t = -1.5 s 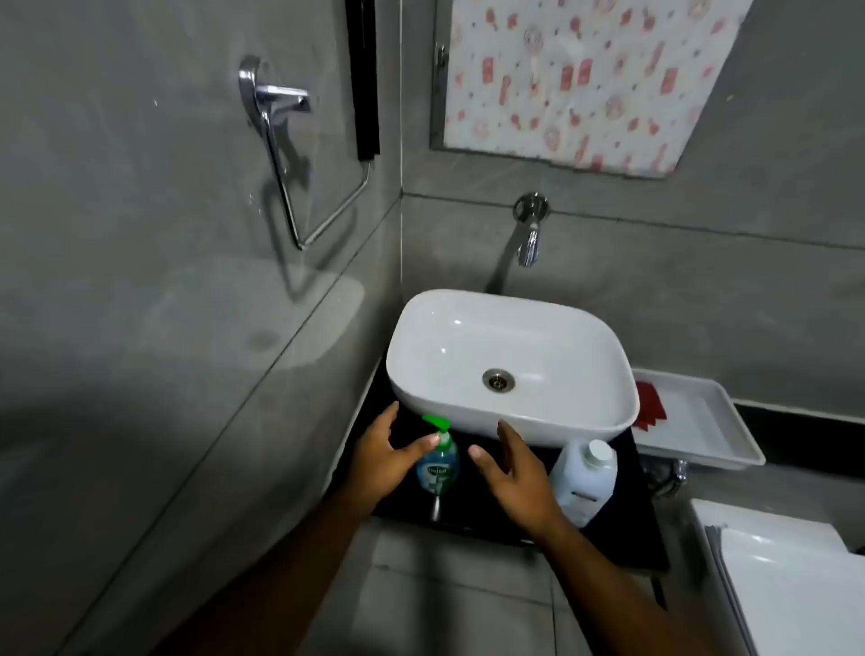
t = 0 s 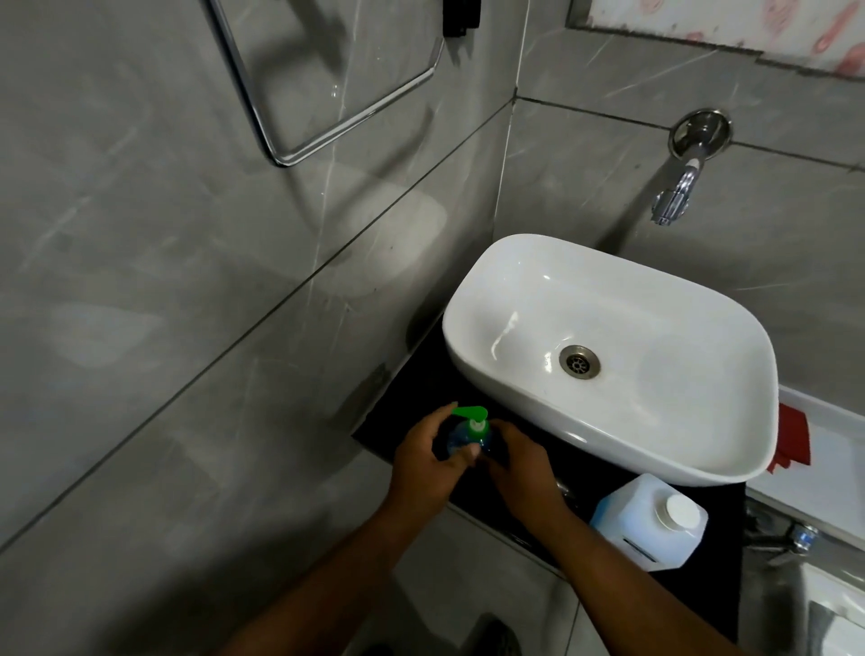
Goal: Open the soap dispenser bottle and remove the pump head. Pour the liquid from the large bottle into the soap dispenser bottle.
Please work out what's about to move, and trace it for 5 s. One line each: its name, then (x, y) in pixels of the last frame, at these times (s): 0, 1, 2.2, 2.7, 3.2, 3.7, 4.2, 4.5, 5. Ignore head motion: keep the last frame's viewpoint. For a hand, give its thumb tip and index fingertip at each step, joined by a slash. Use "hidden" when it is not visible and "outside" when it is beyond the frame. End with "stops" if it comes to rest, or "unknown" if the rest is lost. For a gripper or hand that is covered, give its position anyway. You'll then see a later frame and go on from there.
blue soap dispenser bottle: (466, 438) (470, 440) (475, 439) (474, 441) (474, 440) (475, 441) (501, 455) (511, 461) (511, 462)
green pump head with tube: (474, 419) (477, 420) (452, 350) (450, 352) (447, 346) (442, 344) (414, 370) (429, 400) (433, 401)
left hand: (477, 446)/(462, 405) (490, 433)/(471, 423) (464, 359)/(461, 355) (465, 356)/(453, 348) (463, 347)/(452, 345) (459, 344)/(447, 342) (436, 361)/(411, 371) (452, 401)/(425, 398) (463, 404)/(426, 404)
right hand: (475, 456)/(484, 420) (474, 453)/(490, 439) (463, 456)/(488, 437) (464, 459)/(490, 440) (466, 457)/(489, 439) (466, 457)/(489, 440) (497, 472)/(513, 451) (508, 477)/(521, 451) (503, 487)/(533, 445)

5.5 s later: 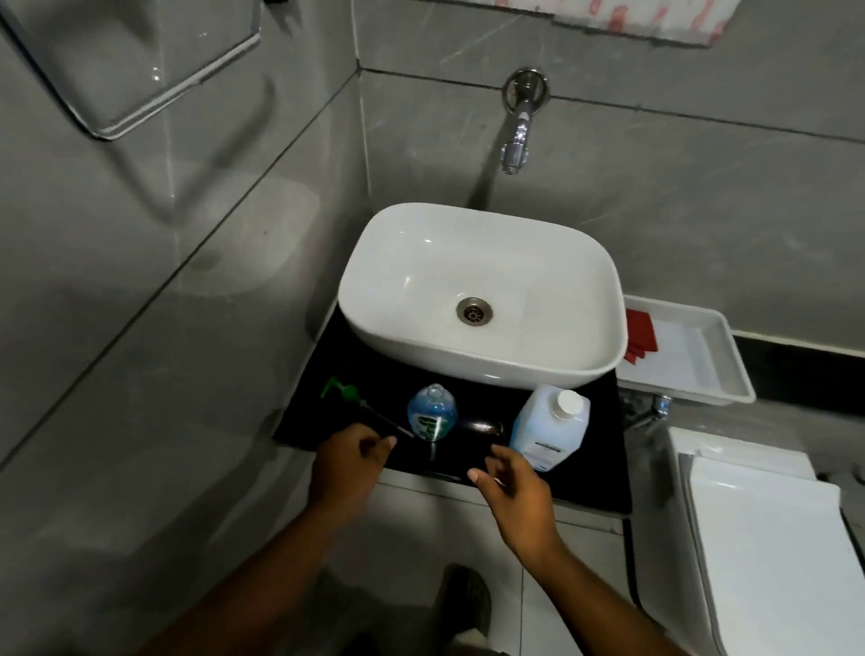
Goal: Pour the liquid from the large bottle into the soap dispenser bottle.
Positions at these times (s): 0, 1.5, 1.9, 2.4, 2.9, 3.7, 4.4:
blue soap dispenser bottle: (432, 413) (432, 413) (432, 413) (432, 413) (432, 413) (441, 414) (457, 417)
large translucent refill bottle: (550, 429) (568, 429) (566, 426) (601, 433) (599, 432) (513, 400) (517, 413)
white screw cap: (569, 403) (582, 403) (565, 382) (528, 438) (526, 445) stops
left hand: (394, 440)/(380, 451) (566, 423)/(595, 384) (578, 387)/(571, 365) (534, 447)/(536, 423) (529, 460)/(518, 420) (452, 424)/(446, 387) (468, 425)/(469, 393)
right hand: (470, 476)/(487, 449) (545, 448)/(577, 398) (550, 447)/(584, 397) (588, 457)/(625, 409) (584, 455)/(624, 414) (500, 422)/(516, 362) (519, 455)/(520, 379)

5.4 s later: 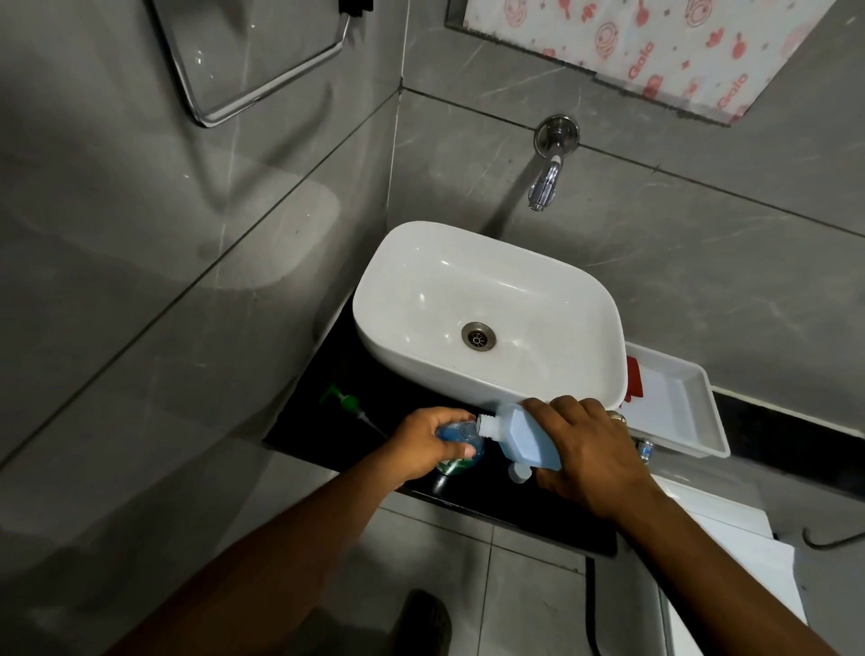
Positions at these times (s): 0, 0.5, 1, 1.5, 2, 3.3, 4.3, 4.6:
right hand: (535, 488)/(529, 409) (537, 485)/(528, 407) (535, 479)/(526, 402) (536, 476)/(526, 400) (536, 473)/(524, 397) (530, 470)/(523, 394) stops

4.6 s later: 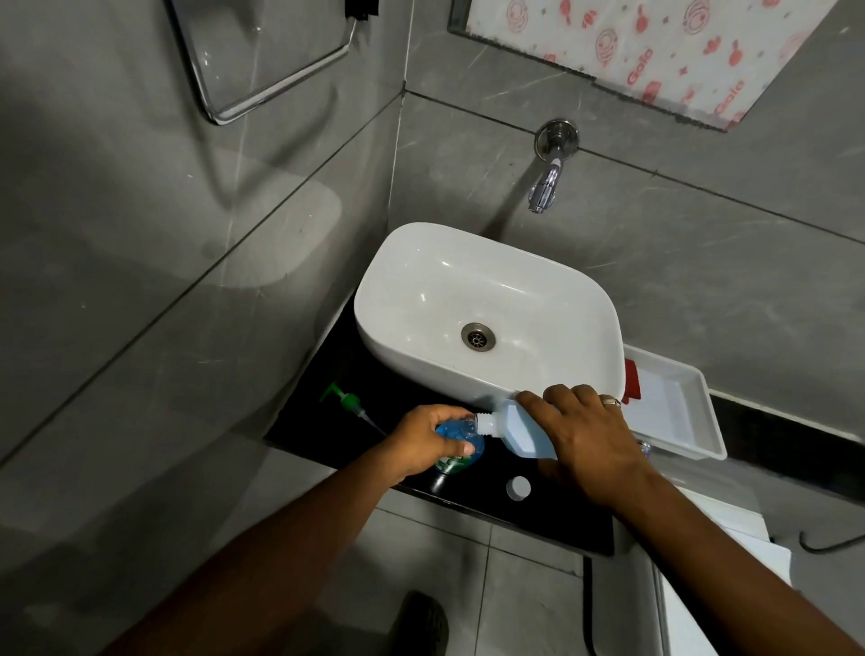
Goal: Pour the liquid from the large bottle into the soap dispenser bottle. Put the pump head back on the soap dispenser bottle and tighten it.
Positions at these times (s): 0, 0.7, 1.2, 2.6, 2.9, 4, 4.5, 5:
green pump head with tube: (350, 402) (350, 402) (350, 402) (350, 402) (350, 402) (349, 393) (399, 352) (465, 361)
large translucent refill bottle: (527, 429) (527, 429) (527, 432) (598, 477) stops
left hand: (473, 451)/(474, 417) (473, 450)/(476, 417) (473, 450)/(475, 418) (472, 450)/(476, 417) (471, 451)/(474, 415) (367, 395)/(353, 408) (407, 350)/(399, 362) (478, 372)/(466, 358)
right hand: (530, 463)/(521, 389) (530, 462)/(521, 389) (531, 473)/(525, 398) (585, 516)/(619, 464) (536, 548)/(554, 539) (455, 450)/(470, 419) stops

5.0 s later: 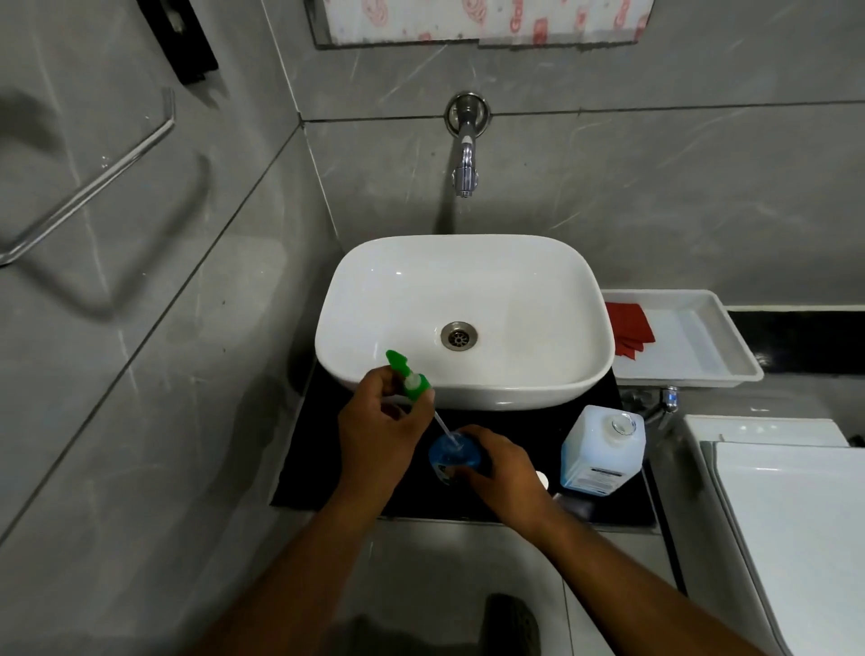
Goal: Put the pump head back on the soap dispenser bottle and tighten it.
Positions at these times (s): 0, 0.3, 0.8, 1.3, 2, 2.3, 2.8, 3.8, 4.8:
green pump head with tube: (414, 383) (450, 424) (456, 430) (458, 435) (452, 431) (456, 429) (459, 435) (455, 436) (444, 452)
left hand: (432, 389)/(415, 379) (463, 446)/(458, 423) (471, 449)/(457, 430) (465, 460)/(449, 403) (473, 459)/(420, 392) (466, 448)/(455, 426) (474, 449)/(456, 417) (472, 448)/(471, 429) (468, 455)/(461, 444)
right hand: (451, 469)/(453, 431) (453, 468)/(457, 432) (461, 465)/(461, 427) (458, 463)/(455, 430) (460, 465)/(457, 430) (464, 468)/(458, 427) (468, 466)/(457, 428) (491, 441)/(473, 401) (467, 449)/(438, 432)

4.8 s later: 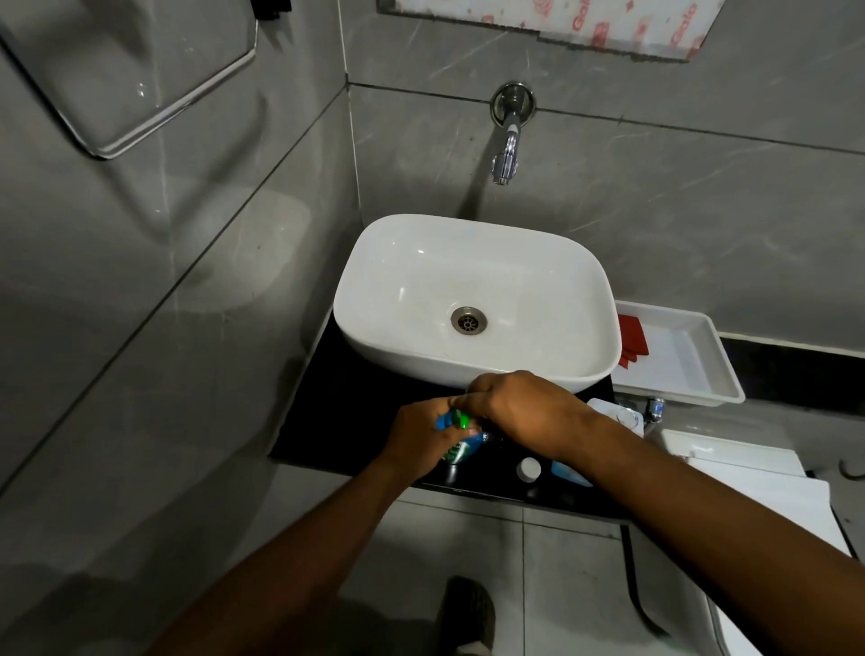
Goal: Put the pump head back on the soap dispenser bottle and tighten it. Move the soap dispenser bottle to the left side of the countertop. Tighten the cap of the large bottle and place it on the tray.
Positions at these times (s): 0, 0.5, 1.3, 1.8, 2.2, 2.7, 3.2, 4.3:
blue soap dispenser bottle: (461, 437) (457, 434) (299, 418) stops
green pump head with tube: (462, 419) (464, 412) (283, 394) stops
large translucent refill bottle: (608, 430) (608, 430) (608, 430) (608, 430) (608, 430) (597, 440) (608, 449) (600, 442)
white screw cap: (528, 469) (528, 469) (528, 469) (528, 469) (528, 469) (527, 460) (627, 416) (616, 414)
left hand: (475, 430)/(470, 419) (422, 453)/(422, 411) (282, 436)/(288, 406) (317, 476)/(317, 455) (503, 493)/(496, 462) (540, 470)/(536, 456) (646, 426)/(645, 399) (623, 425)/(640, 381)
right hand: (480, 422)/(452, 403) (468, 451)/(480, 400) (290, 445)/(307, 406) (340, 435)/(353, 390) (567, 509)/(576, 491) (599, 458)/(627, 399) stops

